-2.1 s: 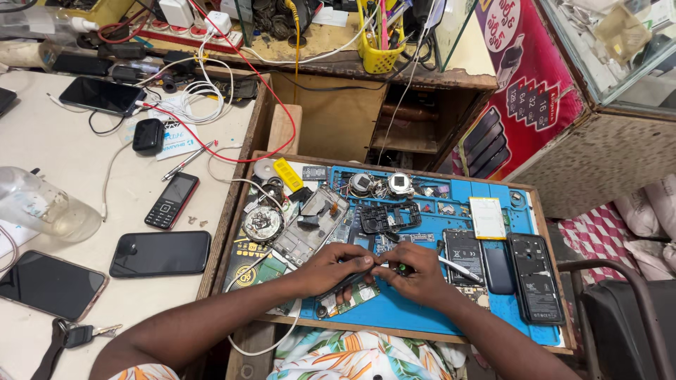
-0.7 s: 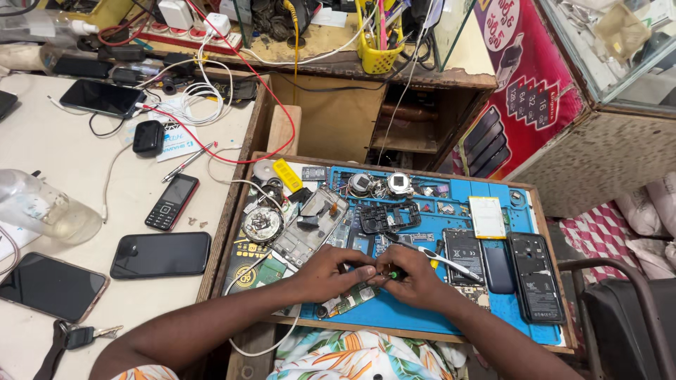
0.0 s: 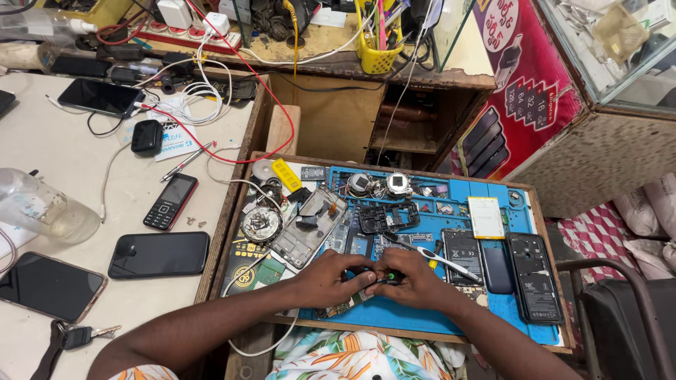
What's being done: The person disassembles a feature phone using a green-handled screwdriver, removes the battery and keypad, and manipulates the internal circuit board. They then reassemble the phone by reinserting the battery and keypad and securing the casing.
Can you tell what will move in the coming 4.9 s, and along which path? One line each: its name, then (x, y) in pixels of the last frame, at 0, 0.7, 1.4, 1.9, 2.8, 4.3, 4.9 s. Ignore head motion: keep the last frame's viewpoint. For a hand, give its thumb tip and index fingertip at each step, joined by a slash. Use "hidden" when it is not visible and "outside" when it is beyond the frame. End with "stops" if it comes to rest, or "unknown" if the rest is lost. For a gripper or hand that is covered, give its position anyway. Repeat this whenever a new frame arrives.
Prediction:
feature phone body with screen and blue circuit board: (352, 285) (350, 285) (350, 285) (347, 289) (345, 288) (334, 259) (331, 256)
black phone front casing: (354, 288) (352, 289) (352, 290) (351, 293) (350, 293) (368, 267) (391, 249)
grey-white rubber keypad: hidden hidden hidden hidden hidden (354, 277) (372, 253)
green-handled screwdriver: (388, 277) (393, 269) (392, 272) (395, 273) (393, 271) (415, 257) hidden
left hand: (371, 278)/(377, 272) (368, 266)/(379, 235) (369, 271)/(380, 245) (367, 263)/(373, 242) (366, 260)/(364, 245) (344, 230)/(351, 219) (339, 227)/(345, 217)
right hand: (369, 296)/(381, 276) (370, 285)/(379, 259) (371, 284)/(383, 264) (369, 286)/(378, 263) (371, 287)/(383, 270) (392, 261)/(397, 250) (386, 268)/(383, 258)

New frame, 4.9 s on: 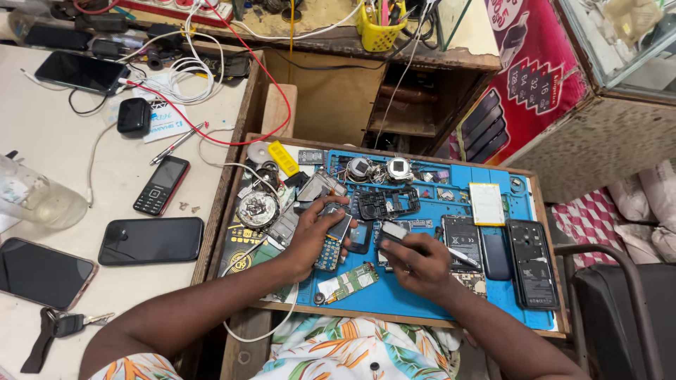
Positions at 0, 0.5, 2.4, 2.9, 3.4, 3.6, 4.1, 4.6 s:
feature phone body with screen and blue circuit board: (333, 242) (333, 238) (335, 234) (334, 252) (333, 248) (334, 245) (342, 249) (348, 253)
black phone front casing: (397, 236) (372, 235) (379, 235) (379, 235) (379, 235) (379, 235) hidden hidden
grey-white rubber keypad: (378, 241) (396, 219) stops
left hand: (341, 212)/(348, 202) (326, 202)/(355, 206) (348, 202)/(364, 209) (342, 217)/(360, 226) (334, 211)/(357, 220) (331, 213)/(360, 217) (340, 216)/(361, 209) (344, 220)/(361, 209)
right hand: (389, 254)/(387, 244) (373, 260)/(369, 242) unknown

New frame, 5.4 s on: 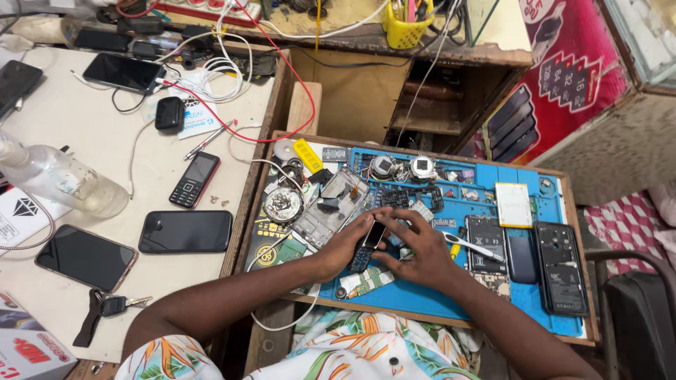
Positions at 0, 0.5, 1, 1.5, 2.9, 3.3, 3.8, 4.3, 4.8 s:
green-handled screwdriver: hidden hidden hidden (414, 250) (423, 247) (430, 240) (438, 233) stops
left hand: (368, 216)/(389, 212) (372, 221)/(393, 217) (379, 226)/(396, 220) (376, 221)/(394, 218) (372, 215)/(389, 211) (377, 219)/(387, 210) (374, 213)/(387, 201) (371, 212)/(376, 197) (374, 223)/(391, 215)
right hand: (374, 259)/(380, 216) (377, 259)/(383, 224) (381, 260)/(382, 229) (381, 256)/(387, 232) (391, 253)/(393, 241) (396, 244)/(399, 232) (403, 240)/(407, 229) (399, 239)/(401, 228) (398, 237)/(402, 222)

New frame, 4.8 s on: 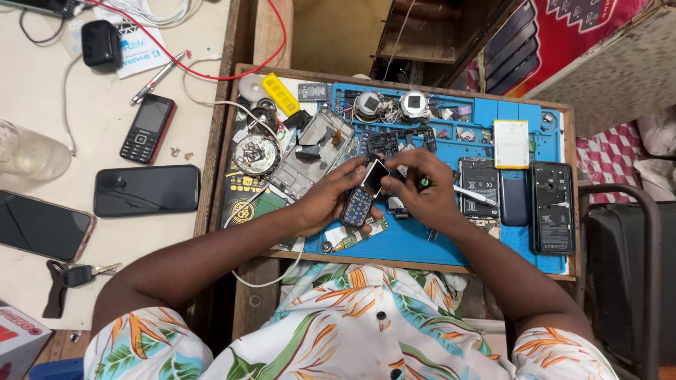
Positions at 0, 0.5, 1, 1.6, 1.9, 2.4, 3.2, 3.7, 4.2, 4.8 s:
feature phone body with screen and blue circuit board: (364, 193) (364, 184) (370, 187) (358, 174) (349, 171) (339, 159) (336, 157) (342, 168) stops
green-handled screwdriver: (424, 183) (414, 196) (404, 210) (410, 193) (414, 188) (388, 183) (384, 182) (394, 199) (396, 191) (391, 186)
left hand: (359, 171)/(378, 161) (358, 169)/(362, 149) (376, 198)/(367, 146) (348, 161)/(363, 159) (352, 164)/(358, 156) (335, 145)/(342, 137) (329, 146)/(344, 133) (340, 151)/(356, 143) stops
right hand: (385, 185)/(391, 169) (368, 230)/(370, 206) (370, 220)/(377, 198) (412, 169)/(390, 170) (415, 158)/(389, 167) (383, 187)/(375, 161) (386, 193)/(374, 180) (385, 204)/(377, 193) (386, 193)/(377, 182) (386, 193)/(375, 182)

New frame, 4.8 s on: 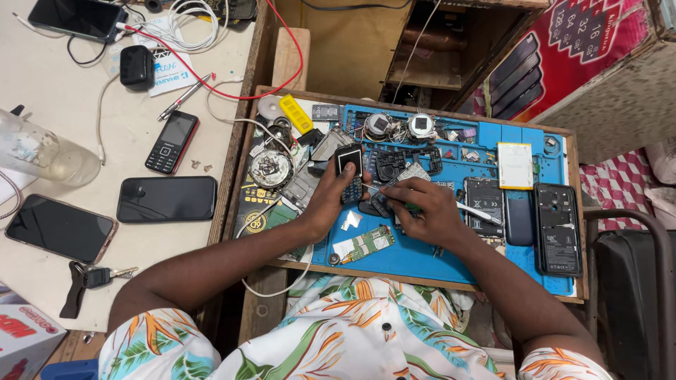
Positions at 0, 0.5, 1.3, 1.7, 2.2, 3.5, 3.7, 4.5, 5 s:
feature phone body with screen and blue circuit board: (350, 175) (353, 176) (354, 184) (351, 185) (351, 186) (359, 191) (363, 193) (354, 191) (355, 191)
green-handled screwdriver: (397, 197) (393, 200) (400, 211) (397, 212) (396, 212) (396, 214) (394, 215) (390, 216) (388, 218)
left hand: (348, 162)/(360, 155) (356, 168)/(366, 161) (354, 167)/(364, 165) (352, 164)/(365, 169) (350, 164)/(377, 163) (365, 179)/(381, 180) (369, 184)/(383, 182) (357, 166)/(383, 181) (356, 167)/(384, 183)
right hand: (392, 204)/(383, 193) (396, 223)/(381, 197) (393, 217)/(386, 205) (390, 218)/(382, 206) (390, 219)/(381, 207) (390, 219)/(379, 209) (394, 218)/(380, 212) (392, 223)/(380, 214) (396, 217)/(381, 216)

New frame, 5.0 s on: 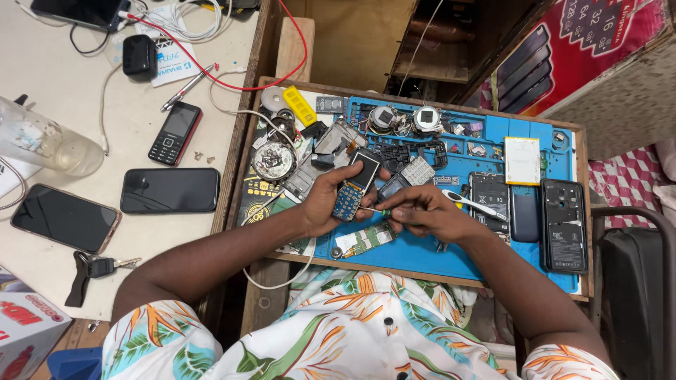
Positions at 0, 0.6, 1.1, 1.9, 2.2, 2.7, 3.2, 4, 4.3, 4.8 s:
feature phone body with screen and blue circuit board: (356, 185) (352, 177) (340, 168) (344, 173) (350, 177) (348, 178) (347, 177) stops
green-handled screwdriver: (389, 212) (389, 205) (384, 205) (383, 210) (384, 211) (395, 215) (393, 214) (379, 211) (377, 211) (373, 209)
left hand: (357, 160)/(385, 177) (349, 150)/(375, 168) (330, 137)/(365, 155) (333, 143)/(368, 159) (339, 148)/(373, 163) (335, 145)/(374, 164) (334, 143)/(375, 163) (328, 139)/(369, 157) (325, 138)/(368, 157) (326, 144)/(372, 162)
right hand: (397, 212)/(382, 211) (396, 216)/(380, 203) (393, 216)/(382, 207) (387, 221)/(378, 210) (388, 223)/(376, 210) (385, 225)/(380, 213) (385, 224)/(379, 211) (386, 212)/(375, 210) (384, 213)/(373, 209) (382, 224)/(372, 210)

